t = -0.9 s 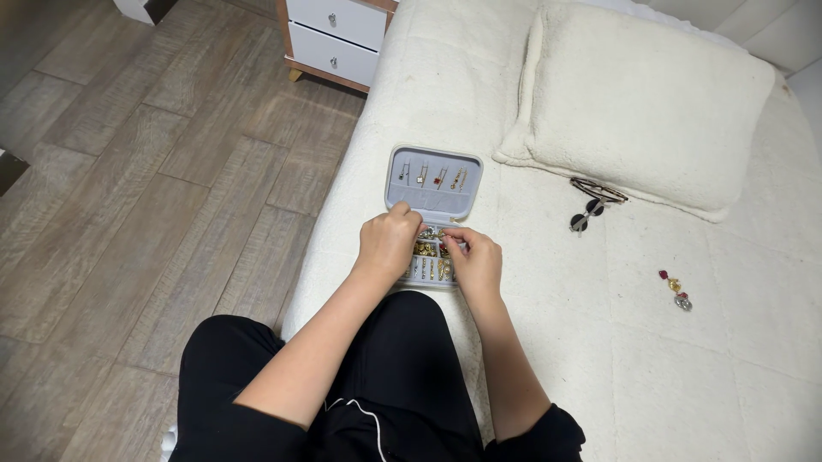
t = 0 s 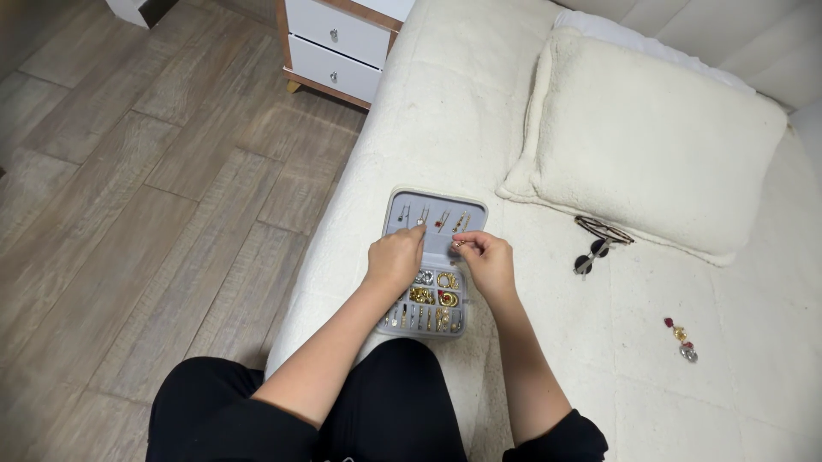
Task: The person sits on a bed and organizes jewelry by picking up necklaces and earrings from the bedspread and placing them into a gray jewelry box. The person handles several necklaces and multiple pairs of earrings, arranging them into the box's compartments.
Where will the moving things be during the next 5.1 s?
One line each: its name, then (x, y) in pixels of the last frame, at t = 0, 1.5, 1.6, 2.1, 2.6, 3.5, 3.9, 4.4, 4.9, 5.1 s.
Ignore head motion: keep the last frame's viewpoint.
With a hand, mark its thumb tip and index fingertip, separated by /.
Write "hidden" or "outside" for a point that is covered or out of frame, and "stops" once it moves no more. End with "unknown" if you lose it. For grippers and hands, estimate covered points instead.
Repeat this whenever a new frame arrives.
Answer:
gray jewelry box: (430, 266) (430, 266) (430, 266) (427, 263) (427, 264) (425, 264) (413, 259) (410, 257) (416, 261) (420, 260)
left hand: (419, 241)/(423, 233) (406, 255)/(415, 239) (399, 261)/(406, 243) (383, 291)/(376, 266) (408, 295)/(400, 266) (392, 309)/(376, 278) (373, 273)/(379, 284) (381, 257)/(373, 270) (386, 255)/(381, 254) (390, 260)/(385, 259)
right hand: (456, 248)/(453, 239) (448, 245)/(440, 240) (462, 251)/(455, 246) (475, 308)/(469, 303) (465, 327)/(472, 304) (449, 341)/(459, 318) (453, 331)/(457, 316) (453, 334)/(461, 313) (454, 330)/(455, 310) (462, 327)/(457, 312)

